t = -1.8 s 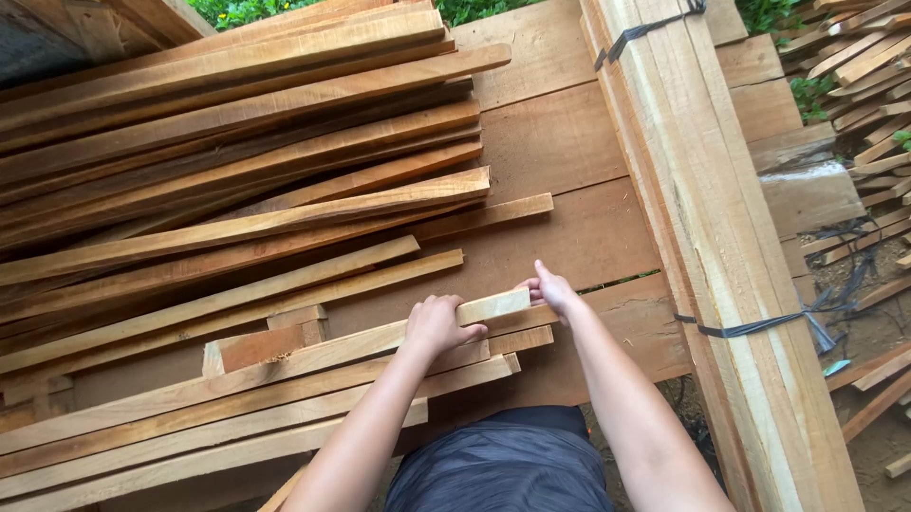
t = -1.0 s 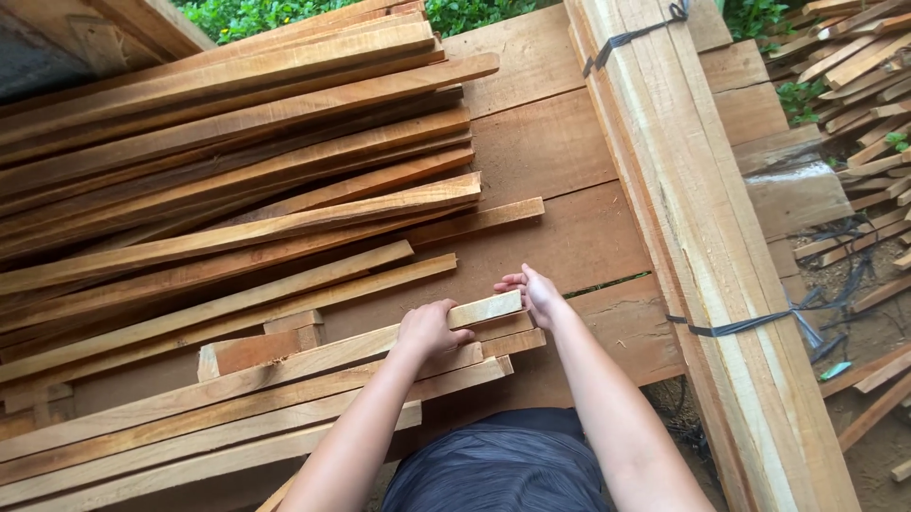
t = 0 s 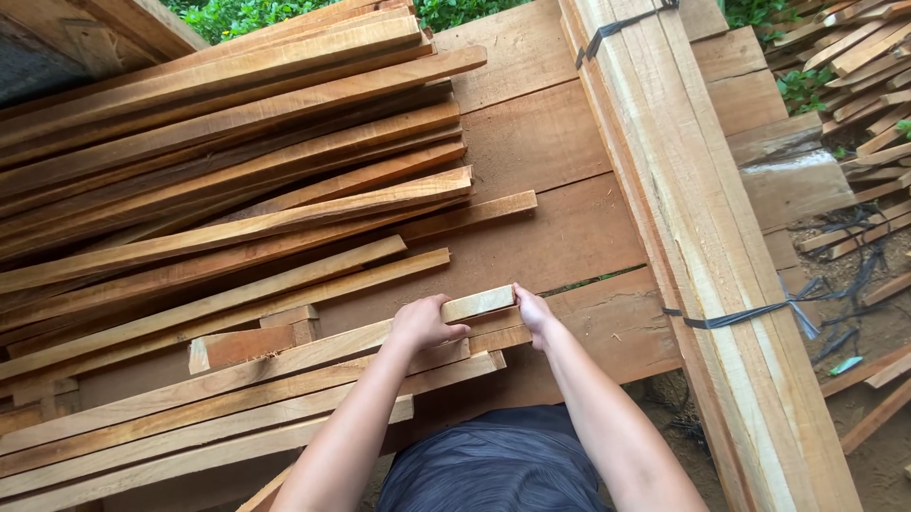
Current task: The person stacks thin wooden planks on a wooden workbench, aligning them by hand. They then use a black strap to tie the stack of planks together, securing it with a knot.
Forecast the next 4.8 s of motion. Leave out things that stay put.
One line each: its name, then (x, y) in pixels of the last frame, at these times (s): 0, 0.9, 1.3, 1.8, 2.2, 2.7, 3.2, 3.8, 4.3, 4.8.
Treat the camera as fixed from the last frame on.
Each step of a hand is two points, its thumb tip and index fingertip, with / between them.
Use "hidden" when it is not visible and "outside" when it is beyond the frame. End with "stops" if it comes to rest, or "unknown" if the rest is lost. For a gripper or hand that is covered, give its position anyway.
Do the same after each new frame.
right hand: (515, 285)/(495, 296) (493, 355)/(484, 368) (522, 347)/(514, 352) (534, 280)/(516, 295) (525, 285)/(520, 292) (518, 276)/(499, 288) (517, 273)/(509, 285) (526, 264)/(495, 278) (522, 258)/(492, 271) (515, 257)/(494, 271)

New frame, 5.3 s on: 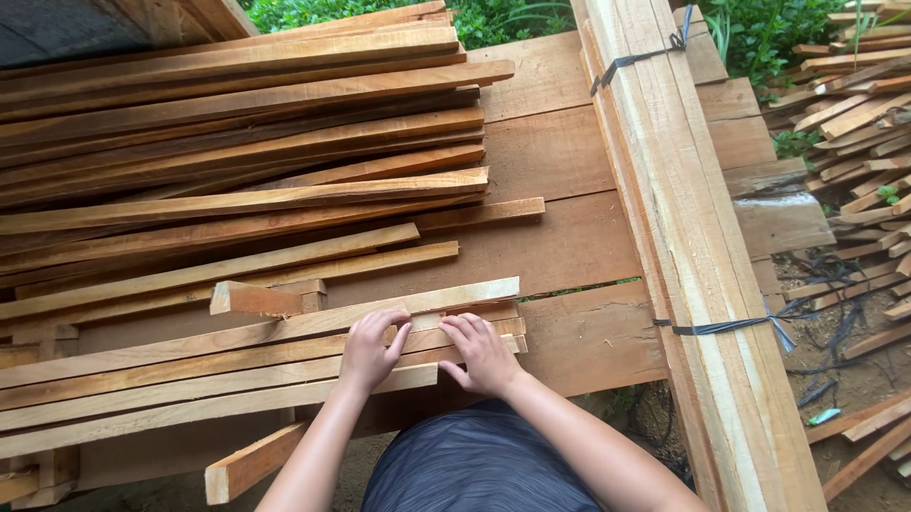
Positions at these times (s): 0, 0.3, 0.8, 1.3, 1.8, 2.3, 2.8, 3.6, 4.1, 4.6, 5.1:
stack of thin wooden planks: (256, 367) (252, 363) (255, 363) (259, 362) (263, 361) (265, 363) (257, 360) (290, 350) (289, 344) (280, 346) (278, 346)
left hand: (409, 328)/(405, 318) (405, 357)/(383, 325) (399, 320)/(370, 293) (403, 290)/(387, 304) (405, 290)/(388, 303) (405, 290)/(390, 305) (402, 285)/(387, 307) (455, 299)/(433, 291) (476, 288)/(448, 287) (481, 286)/(452, 292) (480, 290)/(455, 282)
right hand: (441, 369)/(444, 322) (445, 369)/(443, 313) (442, 370)/(437, 308) (441, 369)/(435, 315) (445, 369)/(432, 321) (443, 374)/(432, 320) (446, 374)/(438, 323) (581, 327)/(567, 286) (552, 238)/(536, 258) (508, 254)/(481, 273) (511, 260)/(490, 266)

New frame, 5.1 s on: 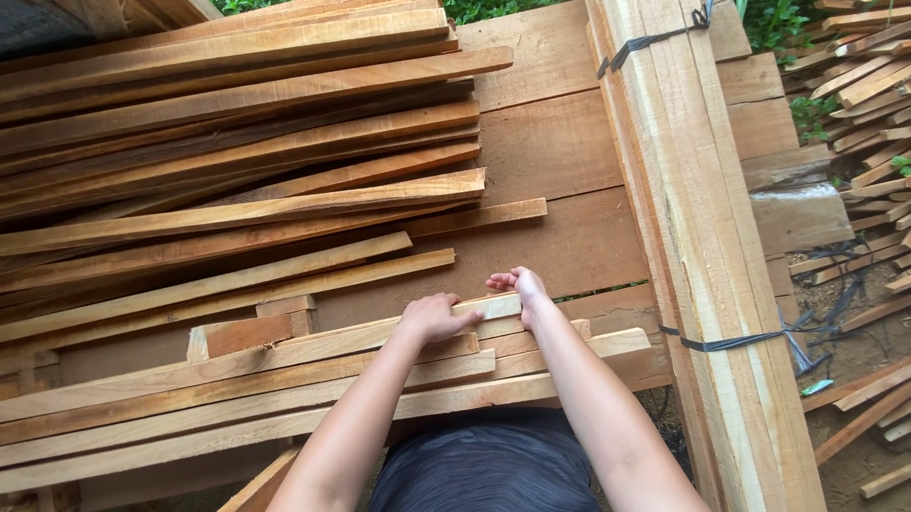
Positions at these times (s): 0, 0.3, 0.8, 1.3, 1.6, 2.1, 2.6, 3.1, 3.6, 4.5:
stack of thin wooden planks: (270, 387) (269, 388) (272, 388) (272, 385) (274, 384) (271, 389) (270, 388) (263, 390) (255, 391) (252, 389)
right hand: (515, 272)/(492, 280) (576, 261)/(560, 272) (549, 283)/(525, 300) (516, 287)/(502, 298) (519, 285)/(507, 295) (627, 284)/(611, 299) (591, 294)/(570, 316) (548, 308)/(524, 318) (524, 311)/(507, 316) (518, 292)/(504, 299)

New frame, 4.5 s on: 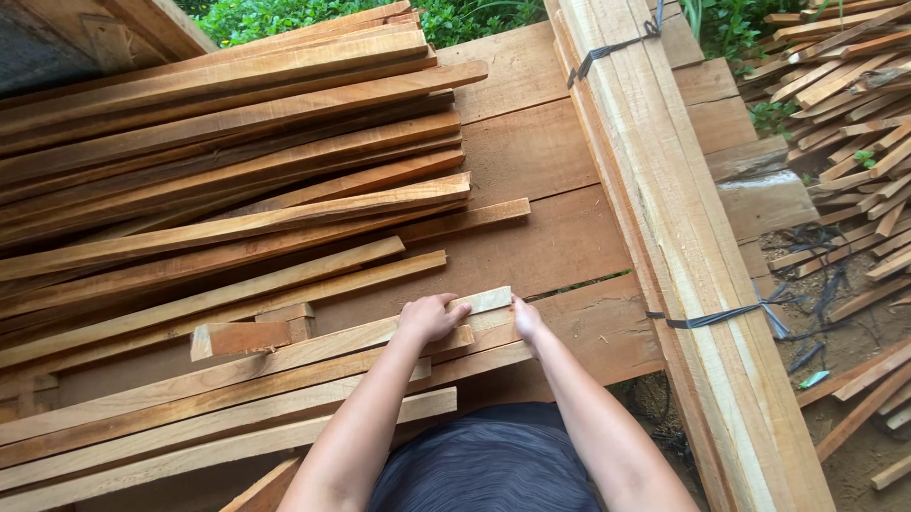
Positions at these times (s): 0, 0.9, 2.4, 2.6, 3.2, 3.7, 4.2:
stack of thin wooden planks: (253, 395) (259, 393) (249, 385) (252, 389) (234, 399) (224, 407) (204, 412)
left hand: (470, 305)/(454, 297) (469, 304)/(457, 295) (469, 302)/(457, 293) (468, 304)/(457, 294) (414, 332)/(374, 303) (412, 352)/(374, 319) (391, 342)/(371, 316)
right hand: (512, 294)/(499, 303) (510, 294)/(492, 304) (515, 291)/(500, 306) (516, 288)/(508, 290) (437, 321)/(450, 287) (417, 361)/(423, 322) (395, 361)/(399, 325)

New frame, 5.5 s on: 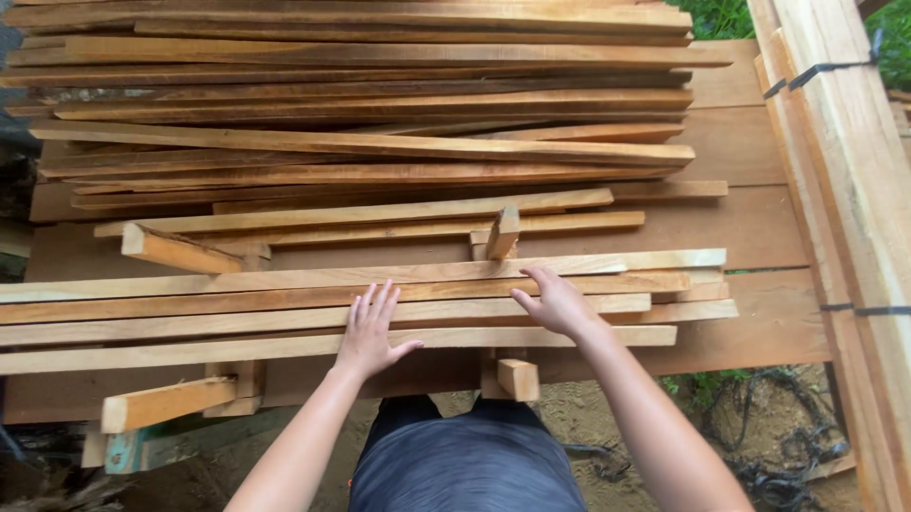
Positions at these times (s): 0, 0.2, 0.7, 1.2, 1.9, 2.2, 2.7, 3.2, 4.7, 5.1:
stack of thin wooden planks: (349, 310) (331, 315) (301, 313) (301, 309) (304, 309) (308, 317) (299, 315) (303, 310) (412, 314) (429, 302)
left hand: (422, 348)/(394, 287) (381, 361)/(359, 298) (318, 361)/(310, 293) (314, 355)/(319, 289) (321, 346)/(327, 294) (321, 353)/(331, 301) (321, 352)/(327, 299) (317, 348)/(324, 291) (498, 353)/(487, 281) (535, 352)/(520, 281)
right hand: (515, 289)/(528, 266) (433, 314)/(447, 277) (376, 353)/(386, 282) (376, 353)/(380, 282) (323, 278)/(365, 260) (317, 278)/(372, 280) (311, 277)/(362, 276) (334, 321)/(350, 271) (542, 280)/(553, 260) (582, 276)/(591, 255)

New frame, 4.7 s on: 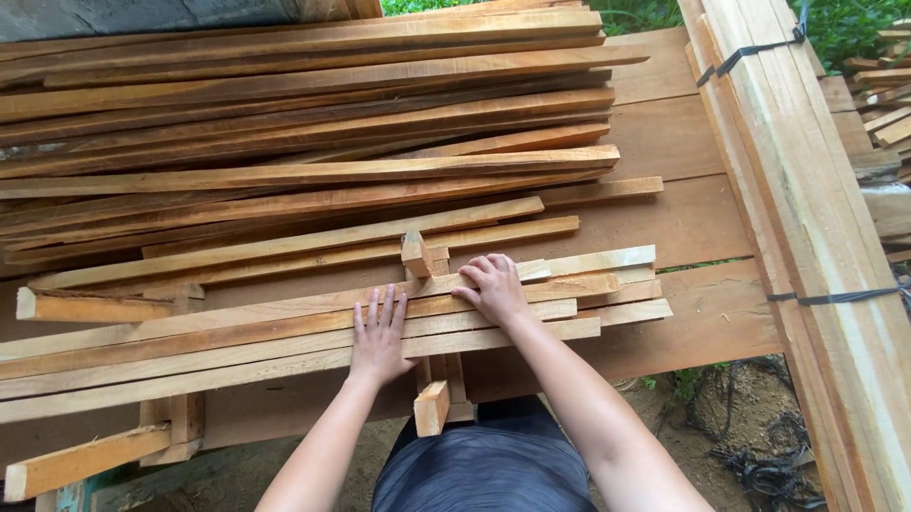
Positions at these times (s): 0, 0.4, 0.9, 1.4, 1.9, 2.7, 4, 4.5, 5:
stack of thin wooden planks: (320, 333) (333, 320) (365, 323) (375, 324) (392, 317) (375, 316) (386, 319) (402, 309) (430, 310)
left hand: (418, 365)/(400, 294) (450, 361)/(432, 291) (503, 299)/(483, 279) (553, 283)/(521, 264) (551, 281)/(522, 264) (535, 317)/(518, 285) (519, 344)/(510, 293) (580, 336)/(577, 283) (611, 299)/(578, 250)
right hand: (452, 289)/(464, 267) (490, 281)/(501, 260) (589, 257)/(596, 243) (653, 229)/(631, 245) (647, 225)/(656, 220) (536, 339)/(535, 286) (542, 341)/(535, 285) (608, 333)/(600, 278) (685, 234)/(688, 231)

